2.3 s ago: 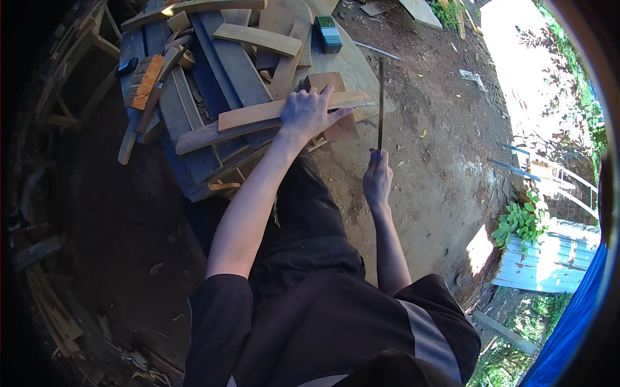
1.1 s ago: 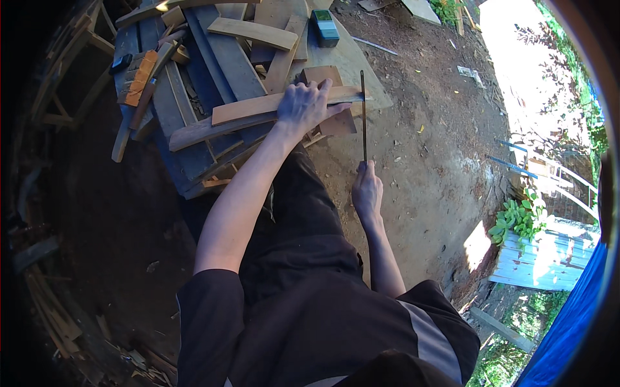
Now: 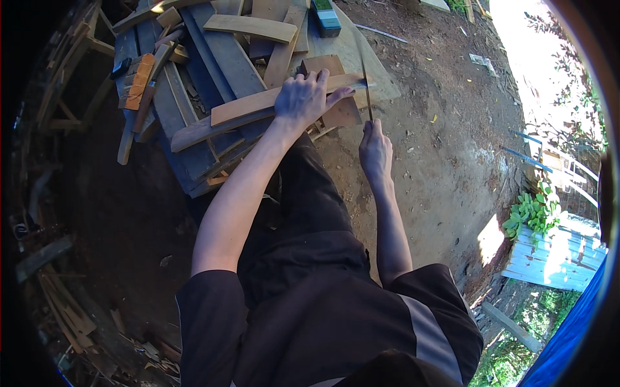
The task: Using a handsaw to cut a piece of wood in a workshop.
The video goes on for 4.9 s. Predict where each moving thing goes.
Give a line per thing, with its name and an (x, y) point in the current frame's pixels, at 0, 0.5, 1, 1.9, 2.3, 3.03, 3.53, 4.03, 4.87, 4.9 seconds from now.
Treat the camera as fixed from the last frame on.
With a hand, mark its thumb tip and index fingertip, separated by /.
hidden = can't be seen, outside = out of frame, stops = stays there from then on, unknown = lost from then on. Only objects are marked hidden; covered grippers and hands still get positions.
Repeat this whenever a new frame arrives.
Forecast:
hacksaw blade with handle: (366, 82) (369, 110) (366, 96) (372, 91) (369, 124) (392, 161) (383, 68) (387, 75) (367, 71) (367, 72)
left hand: (348, 92)/(319, 73) (348, 90)/(318, 73) (349, 90)/(321, 74) (357, 98)/(329, 80) (356, 98)/(330, 81) (357, 91)/(327, 77) (353, 101)/(326, 79) (345, 101)/(327, 77) (350, 97)/(335, 72) (351, 96)/(336, 71)
right hand: (366, 127)/(370, 131) (365, 153)/(368, 156) (365, 137)/(368, 140) (364, 134)/(366, 134) (362, 159)/(364, 161) (377, 189)/(376, 192) (381, 116)/(380, 118) (383, 129)/(378, 130) (367, 120)/(368, 122) (367, 120)/(368, 122)

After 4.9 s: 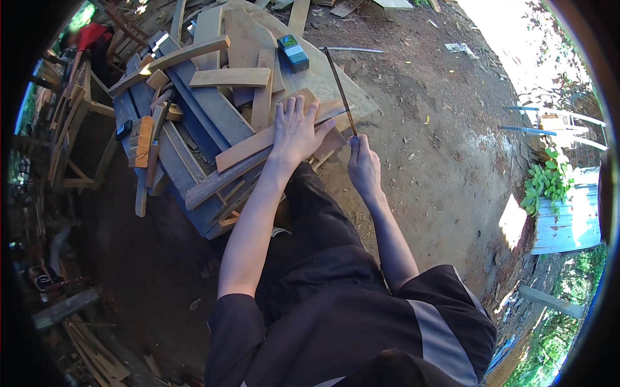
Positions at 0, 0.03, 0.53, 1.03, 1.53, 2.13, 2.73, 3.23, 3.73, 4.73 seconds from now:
hacksaw blade with handle: (342, 95) (342, 95) (347, 97) (351, 103) (350, 92) (350, 92) (357, 97) (363, 135) (366, 141) (352, 99)
left hand: (332, 123)/(314, 103) (333, 122)/(315, 102) (338, 125)/(318, 101) (339, 123)/(312, 109) (339, 125)/(318, 116) (341, 122)/(315, 117) (345, 124)/(318, 116) (346, 125)/(320, 117) (348, 125)/(324, 116) (341, 123)/(318, 120)
right hand: (354, 140)/(355, 142) (354, 140)/(355, 142) (357, 145)/(359, 143) (359, 149)/(362, 148) (355, 137)/(358, 136) (355, 138)/(359, 139) (355, 143)/(358, 143) (359, 171)/(361, 170) (362, 175)/(364, 175) (357, 137)/(360, 139)

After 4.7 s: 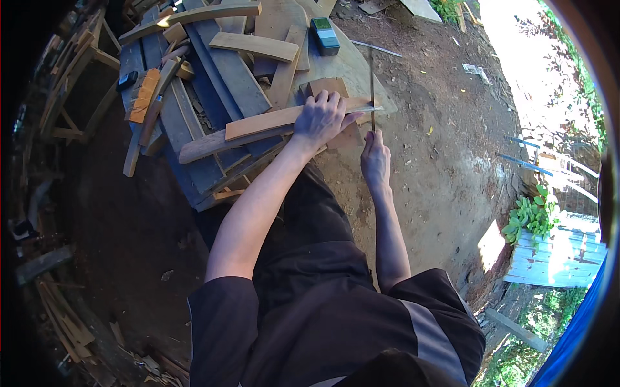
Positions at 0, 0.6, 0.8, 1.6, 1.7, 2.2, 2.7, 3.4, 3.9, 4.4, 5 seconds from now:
hacksaw blade with handle: (373, 95) (371, 127) (377, 120) (374, 113) (375, 124) (375, 93) (377, 92) (373, 131) (376, 96) (380, 92) (374, 129)
left hand: (359, 116)/(336, 107) (360, 116)/(337, 108) (362, 119)/(338, 110) (362, 122)/(340, 111) (363, 119)/(340, 110) (362, 121)/(338, 113) (362, 121)/(336, 112) (364, 121)/(340, 111) (360, 115)/(338, 108) (364, 127)/(340, 110) (367, 120)/(340, 104)
right hand: (370, 134)/(372, 136) (360, 166)/(361, 167) (370, 158)/(371, 161) (360, 151)/(363, 151) (361, 159)/(364, 159) (372, 137)/(373, 138) (361, 134)/(363, 133) (361, 168)/(362, 169) (369, 133)/(371, 135) (365, 135)/(367, 137) (366, 169)/(368, 170)

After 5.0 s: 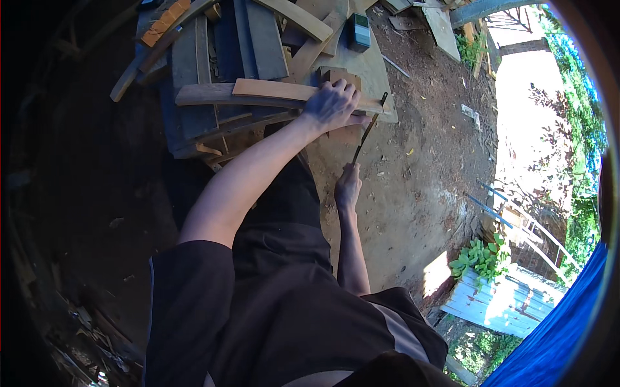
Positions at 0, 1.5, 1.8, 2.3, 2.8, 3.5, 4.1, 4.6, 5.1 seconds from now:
hacksaw blade with handle: (368, 131) (392, 107) (381, 96) (388, 85) (366, 75) (372, 79) (370, 66) (369, 80) (375, 103)
thin curved light wooden slat: (309, 93) (308, 91) (298, 91) (262, 46) (251, 64) stops
thick curved gray wooden bar: (283, 102) (283, 102) (283, 102) (283, 102) (270, 87) (278, 84) (281, 85) stops
left hand: (370, 120)/(349, 97) (357, 116)/(353, 91) (336, 104)/(344, 94) (292, 51)/(314, 35) (292, 90)/(291, 65) (314, 97)/(312, 70) (338, 97)/(315, 73) (337, 98)/(317, 71) (338, 97)/(322, 73)
right hand: (349, 165)/(350, 167) (372, 145)/(372, 148) (366, 138)/(368, 140) (363, 121)/(373, 123) (347, 107)/(356, 106) (368, 127)/(370, 119) (373, 115)/(373, 110) (374, 126)/(374, 127) (380, 141)/(379, 145)

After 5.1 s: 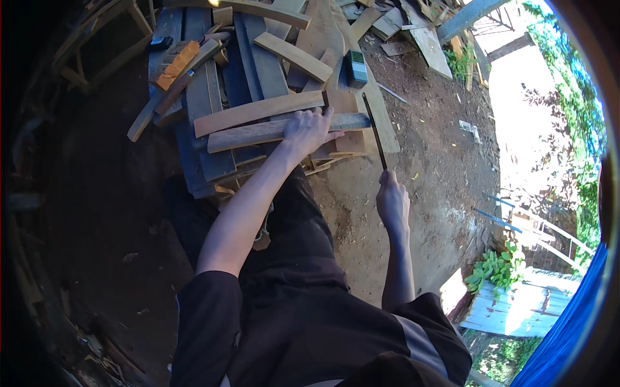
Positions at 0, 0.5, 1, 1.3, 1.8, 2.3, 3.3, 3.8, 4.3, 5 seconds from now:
hacksaw blade with handle: (376, 135) (369, 95) (368, 93) (380, 131) (384, 137) (381, 149) (364, 136) (369, 147) (365, 189) (401, 114)
thin curved light wooden slat: (258, 109) (258, 109) (258, 109) (258, 109) (258, 109) (258, 109) (258, 109) (258, 109) (258, 109) (288, 102)
thick curved gray wooden bar: (289, 128) (288, 125) (288, 126) (289, 130) (290, 131) (290, 133) (296, 137) (293, 134) (296, 134) (303, 137)
left hand: (342, 133)/(325, 111) (346, 127)/(329, 105) (346, 133)/(332, 107) (348, 138)/(333, 111) (349, 140)/(335, 112) (349, 143)/(333, 116) (337, 142)/(319, 119) (340, 140)/(322, 114) (338, 142)/(323, 119) (299, 110)/(293, 91)
right hand: (384, 170)/(383, 175) (380, 135)/(381, 140) (382, 139)/(383, 141) (384, 175)/(385, 177) (379, 178)/(379, 178) (371, 191)/(371, 189) (359, 178)/(361, 177) (363, 187)/(363, 189) (358, 218)/(359, 219) (377, 147)/(371, 146)

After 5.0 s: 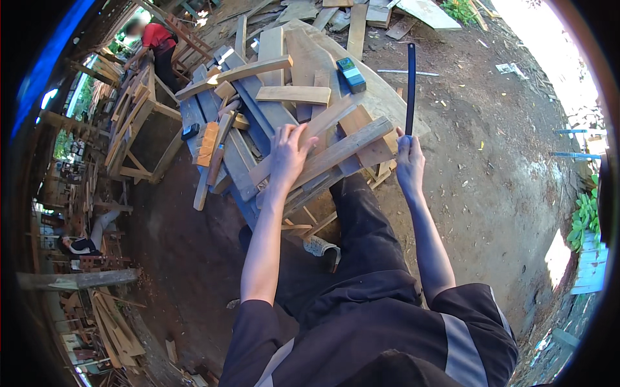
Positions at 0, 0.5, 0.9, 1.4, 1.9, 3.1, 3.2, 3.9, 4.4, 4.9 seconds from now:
hacksaw blade with handle: (411, 94) (444, 117) (429, 126) (411, 118) (413, 116) (410, 121) (405, 122) (419, 130) (429, 94) (438, 70)
thin curved light wooden slat: (302, 138) (347, 139) (344, 141) (345, 141) (349, 139) (276, 127) stops
flat wide brown wooden plank: (321, 106) (321, 106) (321, 106) (321, 106) (321, 106) (319, 107) (319, 107) (320, 103) (362, 140) (360, 135)
left hand: (317, 140)/(305, 126) (366, 149)/(356, 125) (364, 147)/(355, 128) (363, 140)/(360, 129) (375, 139)/(360, 117) (329, 130)/(312, 113) (329, 130)/(312, 113) (303, 122)/(315, 120) (341, 153)/(337, 140) (359, 137)/(357, 125)
right hand: (405, 138)/(401, 140) (432, 161)/(428, 162) (425, 171)/(419, 176) (421, 166)/(419, 162) (424, 161)/(423, 162) (420, 166)/(418, 165) (417, 168)/(416, 167) (419, 175)/(414, 175) (414, 128)/(416, 125) (431, 116)/(425, 110)

